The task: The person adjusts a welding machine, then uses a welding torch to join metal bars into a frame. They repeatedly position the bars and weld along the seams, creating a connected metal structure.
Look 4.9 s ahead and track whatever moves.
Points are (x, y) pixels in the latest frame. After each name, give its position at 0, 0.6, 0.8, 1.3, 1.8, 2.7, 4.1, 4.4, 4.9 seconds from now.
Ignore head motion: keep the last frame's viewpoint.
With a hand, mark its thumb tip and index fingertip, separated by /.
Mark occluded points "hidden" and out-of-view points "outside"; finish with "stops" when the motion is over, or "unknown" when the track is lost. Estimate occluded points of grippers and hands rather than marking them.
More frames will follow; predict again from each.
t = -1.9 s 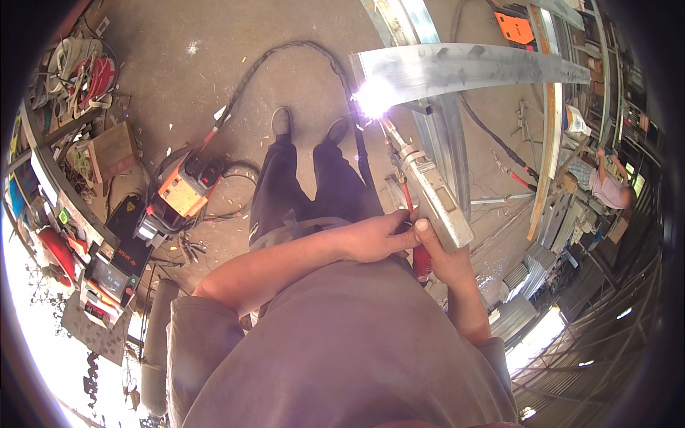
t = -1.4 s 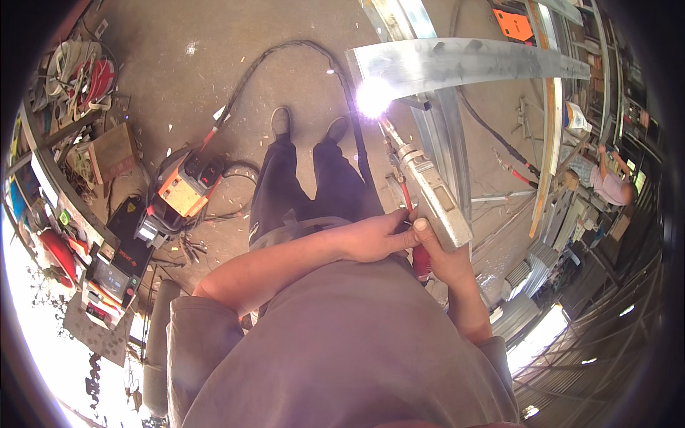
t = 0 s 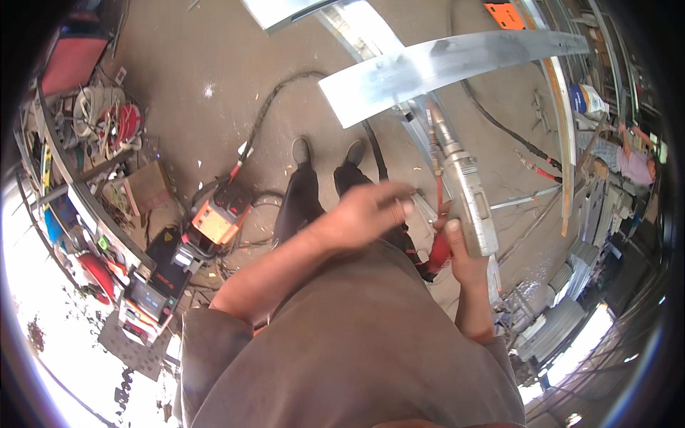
silver welding torch with red handle: (467, 195) (509, 192) (512, 182) (514, 169) (455, 155) (409, 152) (408, 158) (408, 158) (409, 164)
curved metal bar with slot: (455, 59) (469, 51) (484, 50) (481, 50) (461, 57) stops
left hand: (411, 208)/(407, 186) (387, 85)/(349, 55) (389, 89)/(351, 57) (385, 76)/(375, 39) (426, 187)/(417, 164) (406, 206)/(408, 185) (401, 210)/(403, 192) (403, 213)/(403, 192) (403, 217)/(404, 197)
right hand: (448, 221)/(446, 206) (501, 213)/(496, 202) (505, 202)/(499, 191) (507, 195)/(500, 183) (453, 186)/(449, 169) (392, 181)/(397, 165) (390, 189)/(401, 168) (389, 191)/(400, 171) (389, 197)/(408, 166)

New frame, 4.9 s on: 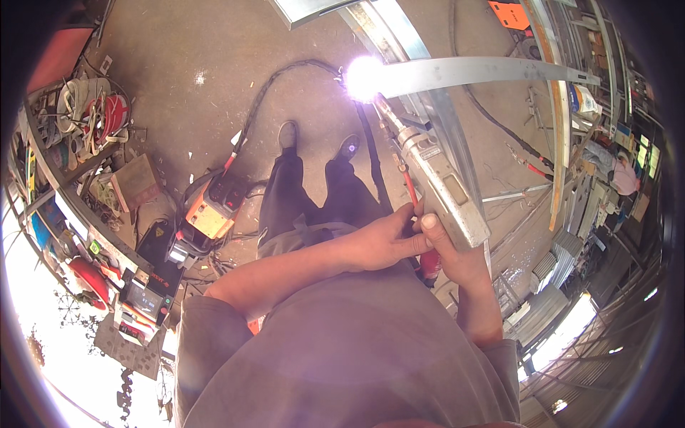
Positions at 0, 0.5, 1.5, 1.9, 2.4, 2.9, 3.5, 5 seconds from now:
silver welding torch with red handle: (438, 183) (438, 190) (438, 200) (452, 215) (445, 202) (444, 199) (443, 198) (482, 224)
left hand: (436, 238)/(425, 209) (436, 244)/(423, 213) (434, 252)/(424, 221) (437, 263)/(425, 226) (436, 249)/(429, 213) (439, 249)/(436, 215) (441, 249)/(439, 217) (446, 266)/(440, 224)
right hand: (423, 219)/(434, 183) (423, 224)/(433, 188) (424, 231)/(425, 217) (431, 241)/(430, 223) (426, 230)/(436, 193) (428, 227)/(429, 209) (427, 228)/(442, 188) (457, 244)/(452, 222)

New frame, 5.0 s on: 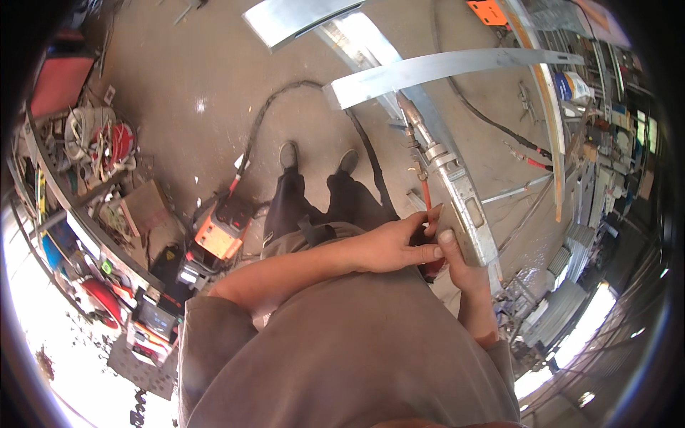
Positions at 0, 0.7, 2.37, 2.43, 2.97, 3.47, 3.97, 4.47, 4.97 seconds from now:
silver welding torch with red handle: (457, 199) (522, 172) (488, 186) (488, 186) (488, 186) (464, 171) (516, 177) (560, 168) (550, 120)
curved metal bar: (303, 14) (303, 14) (303, 14) (303, 14) (303, 14) outside outside outside outside
left hand: (438, 253)/(430, 217) (450, 195)/(439, 176) (570, 256)/(567, 277) (569, 249)/(567, 272) (459, 166)/(447, 159) (274, 25)/(245, 25) (315, 10)/(286, 6) (310, 10)/outside (407, 109)/(395, 84)
right hand: (443, 228)/(438, 210) (501, 154)/(494, 157) unknown

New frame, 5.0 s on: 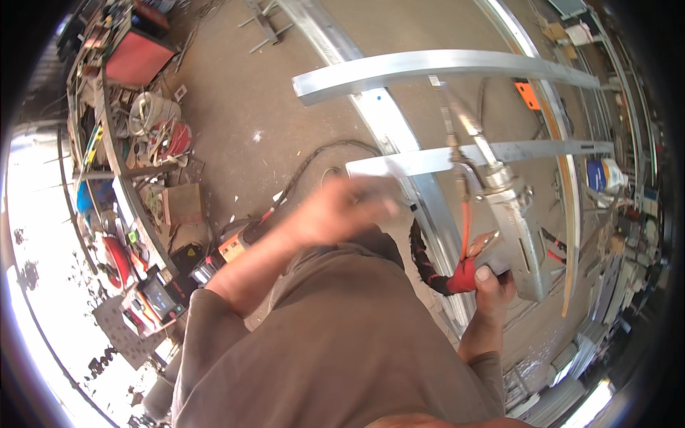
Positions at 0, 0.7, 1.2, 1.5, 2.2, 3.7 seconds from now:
silver welding torch with red handle: (511, 219) (367, 107) (345, 116) (345, 117) (347, 121) (347, 124)
left hand: (382, 200)/(384, 177) (377, 228)/(391, 227) (297, 113)/(294, 104) (299, 113)/(294, 104) (299, 114)/(295, 105) (293, 137)/(291, 133)
right hand: (477, 268)/(479, 242) (346, 123)/(348, 126) (332, 135)/(341, 134) (327, 133)/(339, 132) (324, 141)/(344, 130) (323, 142)/(344, 136)

